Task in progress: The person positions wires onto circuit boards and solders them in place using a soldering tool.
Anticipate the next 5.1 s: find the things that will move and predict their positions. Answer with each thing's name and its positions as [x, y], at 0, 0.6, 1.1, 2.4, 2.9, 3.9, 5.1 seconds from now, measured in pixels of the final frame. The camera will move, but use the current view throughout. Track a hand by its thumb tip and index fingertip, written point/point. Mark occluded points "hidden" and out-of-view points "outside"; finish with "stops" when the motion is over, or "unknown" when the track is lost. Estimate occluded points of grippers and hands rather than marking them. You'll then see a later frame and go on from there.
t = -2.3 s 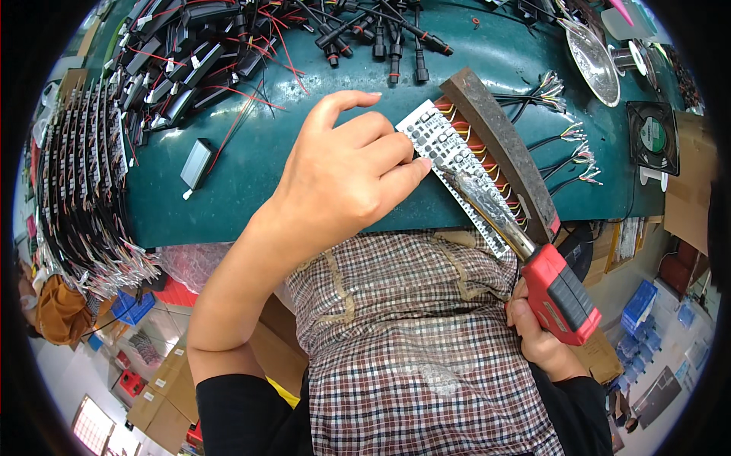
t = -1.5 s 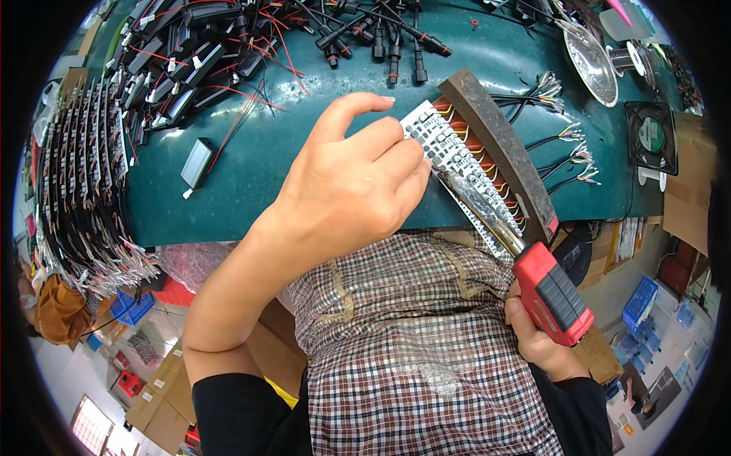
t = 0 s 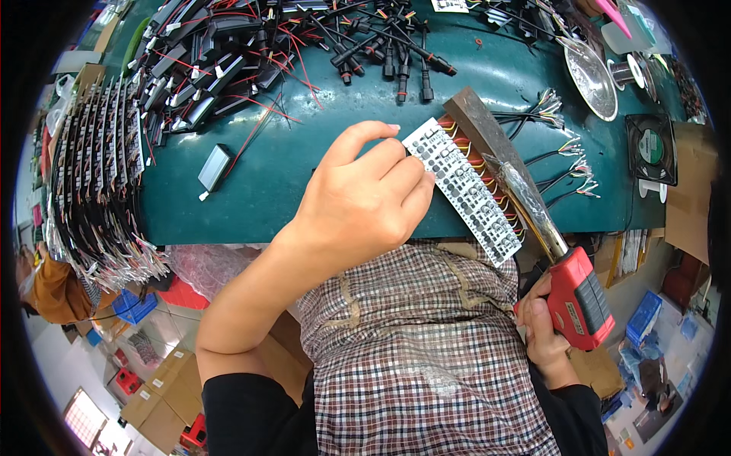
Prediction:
red soldering gun: [571, 279] [577, 276] [525, 255] [556, 227] [568, 237] [567, 237] [539, 280]
black connector cable with orange tip: hidden hidden hidden [471, 263] [474, 275] [446, 277] [410, 204]
left hand: [414, 188]/[425, 180] [370, 39]/[374, 29] [311, 37]/[312, 41] [467, 269]/[473, 258] [469, 279]/[475, 263] [467, 272]/[462, 258] [422, 197]/[408, 201]
right hand: [529, 301]/[532, 294] [537, 296]/[538, 284] [506, 296]/[533, 265] [484, 268]/[518, 220] [491, 278]/[522, 228] [480, 280]/[520, 237] [499, 316]/[501, 299]

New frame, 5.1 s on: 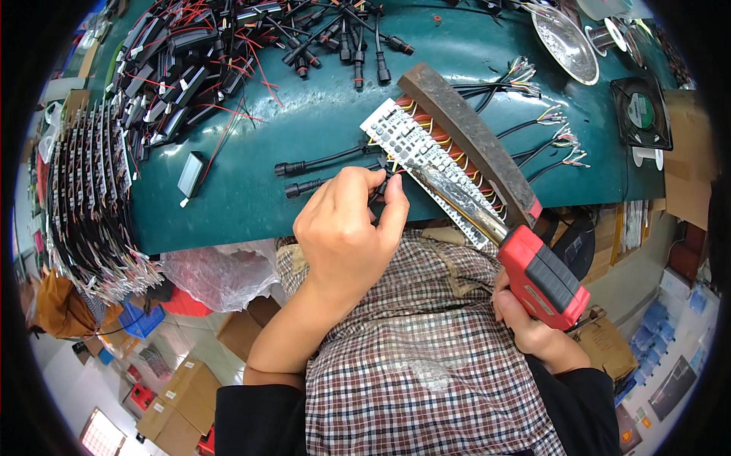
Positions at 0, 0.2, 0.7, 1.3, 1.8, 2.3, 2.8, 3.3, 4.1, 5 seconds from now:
red soldering gun: [530, 260] [528, 258] [529, 257] [541, 259] [546, 271] [537, 272] [531, 272] [540, 276] [548, 276] [535, 274]
black connector cable with orange tip: [379, 190] [379, 193] [382, 194] [384, 193] [374, 199] hidden hidden hidden [368, 200] [380, 202]
left hand: [392, 182]/[376, 187] [392, 184]/[376, 188] [394, 183]/[377, 190] [395, 182]/[379, 189] [386, 180]/[383, 173] [389, 187]/[390, 179] [390, 188]/[390, 182] [390, 187]/[390, 178] [398, 182]/[385, 171] [401, 187]/[390, 181]
right hand: [490, 300]/[491, 282] [488, 299]/[489, 282] [489, 295]/[488, 279] [497, 297]/[495, 281] [500, 306]/[500, 288] [494, 307]/[496, 295] [492, 306]/[493, 291] [495, 309]/[497, 294] [502, 309]/[502, 293] [493, 309]/[496, 293]

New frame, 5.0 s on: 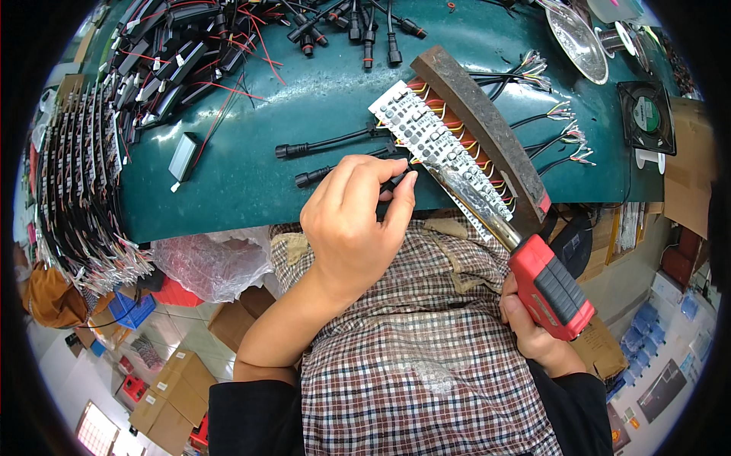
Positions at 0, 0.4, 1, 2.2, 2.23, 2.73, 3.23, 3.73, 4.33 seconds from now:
red soldering gun: [539, 270] [546, 276] [553, 273] [543, 277] [542, 277] [543, 279] [540, 279] [553, 281] [564, 276]
left hand: [407, 175]/[397, 168] [405, 176]/[400, 167] [400, 174]/[400, 165] [395, 184]/[413, 171] [395, 185]/[413, 171] [390, 178]/[413, 167] [396, 187]/[416, 171] [393, 186]/[413, 172] [391, 190]/[411, 175]
right hand: [496, 304]/[499, 288] [498, 308]/[502, 293] [505, 306]/[507, 291] [500, 309]/[503, 294] [500, 309]/[503, 294] [500, 309]/[502, 297] [498, 308]/[501, 294] [504, 310]/[507, 301] [512, 304]/[511, 295]

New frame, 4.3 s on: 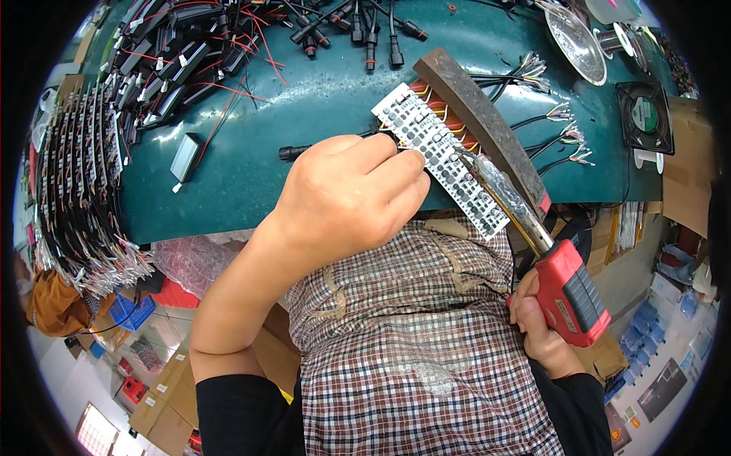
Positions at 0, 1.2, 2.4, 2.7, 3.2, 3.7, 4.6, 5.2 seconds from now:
red soldering gun: [564, 275] [560, 257] [499, 181] [495, 193] [531, 211] [573, 223] [549, 277] [539, 267]
black connector cable: hidden hidden [434, 235] [436, 249] [455, 244] [468, 247] [411, 208] [413, 205]
left hand: [393, 191]/[412, 175] outside [405, 230]/[405, 213] [413, 247]/[411, 230] [448, 248]/[445, 238] [459, 252]/[455, 235] [422, 192]/[415, 187] [420, 187]/[414, 187]
right hand: [513, 303]/[512, 294] [517, 284]/[517, 288] [463, 244]/[507, 192] [459, 267]/[504, 197] [457, 256]/[490, 204] [483, 258]/[524, 219] [505, 307]/[511, 291] [500, 298]/[504, 280]

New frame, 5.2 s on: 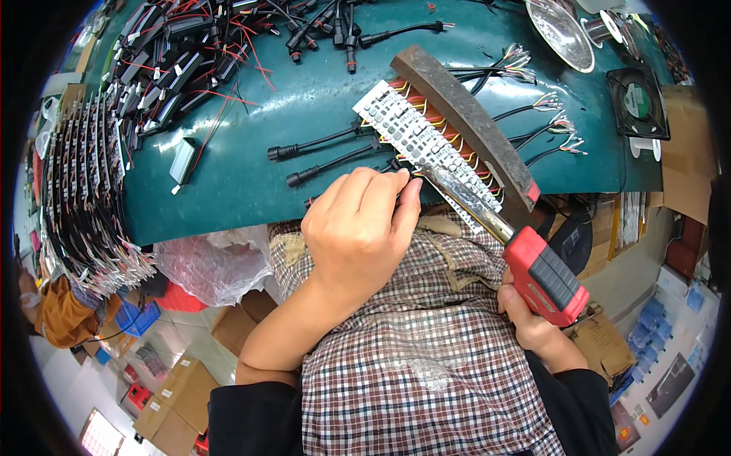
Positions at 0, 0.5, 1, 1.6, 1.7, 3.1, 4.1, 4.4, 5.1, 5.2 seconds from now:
red soldering gun: [533, 260] [547, 267] [550, 271] [552, 278] [552, 278] [537, 272] [554, 278] [556, 278] [560, 273] [560, 271]
black connector cable: [399, 199] [400, 196] [397, 198] [388, 204] [381, 207] [376, 209] [318, 178] [307, 159] hidden hidden
left hand: [406, 182]/[398, 182] [409, 186]/[403, 182] [406, 184]/[398, 181] [408, 190]/[399, 180] [405, 190]/[396, 177] [406, 186]/[404, 170] [396, 186]/[401, 168] [391, 182]/[404, 170] [386, 175]/[403, 162] [388, 172]/[406, 161]
right hand: [494, 293]/[497, 275] [498, 301]/[501, 285] [503, 302]/[505, 284] [505, 306]/[507, 289] [506, 306]/[507, 288] [497, 300]/[502, 283] [506, 304]/[506, 286] [508, 304]/[508, 285] [513, 299]/[512, 285] [513, 297]/[512, 283]

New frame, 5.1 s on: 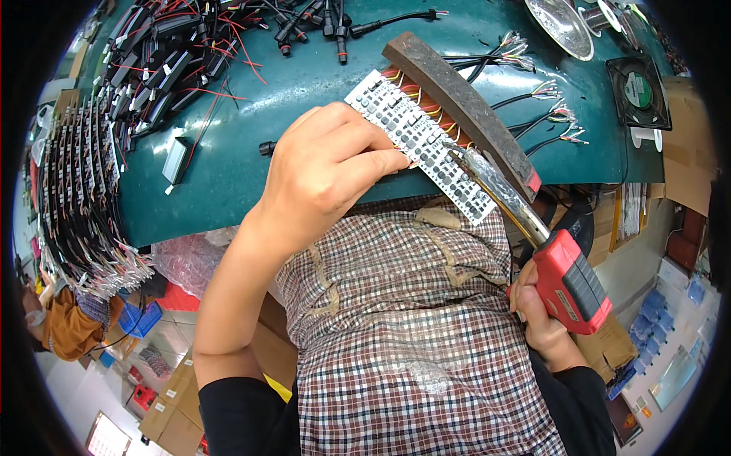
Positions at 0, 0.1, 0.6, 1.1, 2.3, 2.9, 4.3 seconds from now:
red soldering gun: [562, 264] [561, 262] [560, 269] [570, 263] [566, 257] [554, 274] [541, 273]
left hand: [379, 167]/[396, 152] [382, 163]/[400, 151] [389, 155]/[408, 145] [396, 171]/[404, 159] [397, 177]/[405, 162] [380, 174]/[400, 160] [389, 180]/[401, 167]
right hand: [515, 292]/[513, 278] [514, 290]/[513, 275] [510, 297]/[511, 279] [528, 288]/[533, 260] [523, 284]/[528, 256] [507, 303]/[511, 280] [502, 302]/[506, 282]

